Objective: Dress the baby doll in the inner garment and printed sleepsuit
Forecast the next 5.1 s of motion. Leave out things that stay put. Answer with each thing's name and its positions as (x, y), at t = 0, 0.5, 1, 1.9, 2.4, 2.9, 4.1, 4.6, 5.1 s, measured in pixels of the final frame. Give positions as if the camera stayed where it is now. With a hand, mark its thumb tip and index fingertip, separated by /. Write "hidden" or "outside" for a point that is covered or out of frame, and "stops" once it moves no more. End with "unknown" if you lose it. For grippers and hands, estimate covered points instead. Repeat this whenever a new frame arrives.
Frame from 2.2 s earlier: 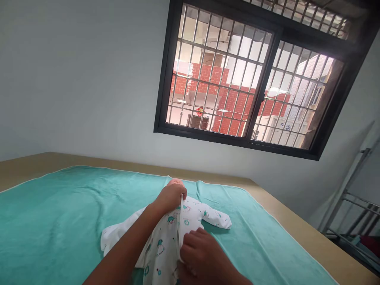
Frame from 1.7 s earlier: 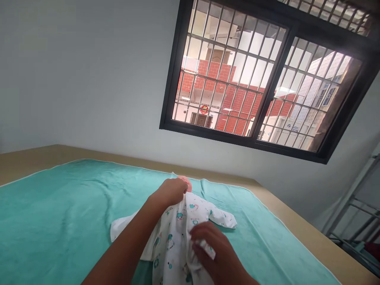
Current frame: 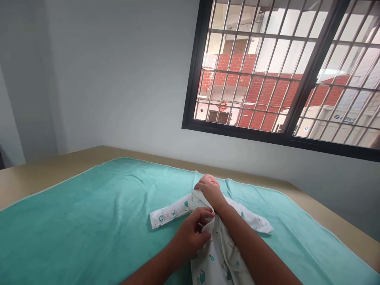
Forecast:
white printed sleepsuit top: (214, 223) (220, 224) (218, 222) (219, 222) (222, 225) (224, 224) (224, 229) (217, 229) (219, 229)
left hand: (210, 239)/(214, 219) (215, 245)/(220, 229) (219, 248)/(220, 231) (191, 255)/(189, 249) (195, 264)/(195, 259) (221, 257)/(222, 246) outside (214, 195)/(214, 196) (218, 193)/(216, 197)

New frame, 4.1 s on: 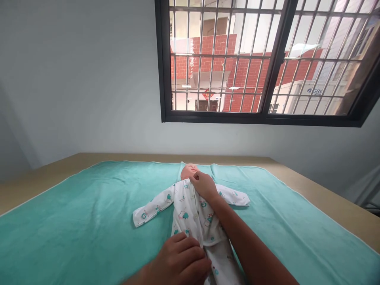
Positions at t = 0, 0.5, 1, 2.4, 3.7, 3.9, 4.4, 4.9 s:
left hand: (205, 267)/(212, 266) (188, 181)/(189, 182) (194, 179)/(193, 183) (196, 177)/(195, 181) stops

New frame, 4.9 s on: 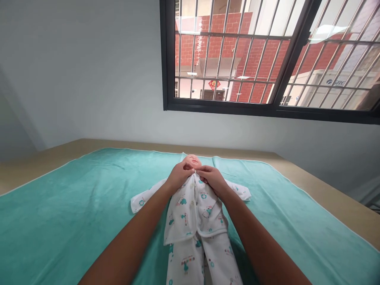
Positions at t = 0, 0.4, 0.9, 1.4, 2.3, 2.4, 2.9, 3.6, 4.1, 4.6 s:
left hand: (195, 170)/(194, 170) (190, 178)/(192, 179) (192, 186)/(194, 188) (196, 186)/(196, 189) (198, 187)/(197, 189) (197, 187)/(196, 188) (195, 188)/(194, 185) (197, 189)/(197, 185) (196, 188)/(193, 184) (195, 188)/(195, 187)
right hand: (198, 172)/(197, 172) (197, 173)/(198, 172) (199, 191)/(199, 192) (205, 187)/(202, 188) (199, 193)/(198, 193) (199, 194)/(197, 194) (201, 192)/(197, 193) (201, 193)/(202, 188) stops

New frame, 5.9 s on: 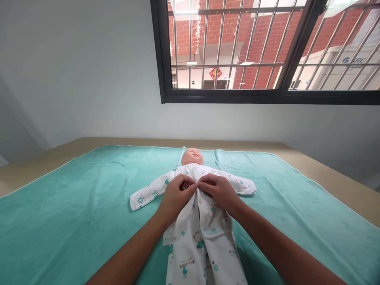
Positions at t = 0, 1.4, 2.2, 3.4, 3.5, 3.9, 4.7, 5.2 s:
left hand: (197, 184)/(195, 185) (188, 188)/(199, 184) (196, 202)/(196, 204) (199, 192)/(197, 194) (200, 192)/(199, 195) (202, 195)/(200, 196) (204, 197)/(201, 198) (204, 197)/(201, 199)
right hand: (200, 184)/(199, 186) (208, 185)/(208, 184) (206, 206)/(208, 212) (209, 192)/(213, 201) (207, 194)/(210, 203) (204, 199)/(206, 207) stops

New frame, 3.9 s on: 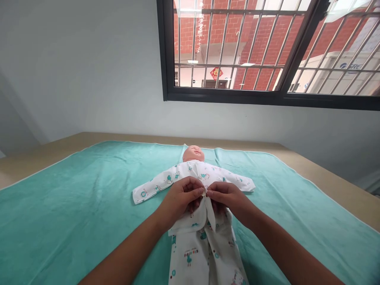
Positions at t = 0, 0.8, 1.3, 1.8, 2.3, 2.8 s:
right hand: (207, 192)/(208, 200) (208, 193)/(210, 200) (208, 192)/(210, 202) (205, 199)/(207, 199) (204, 202)/(206, 199) (205, 197)/(207, 198)

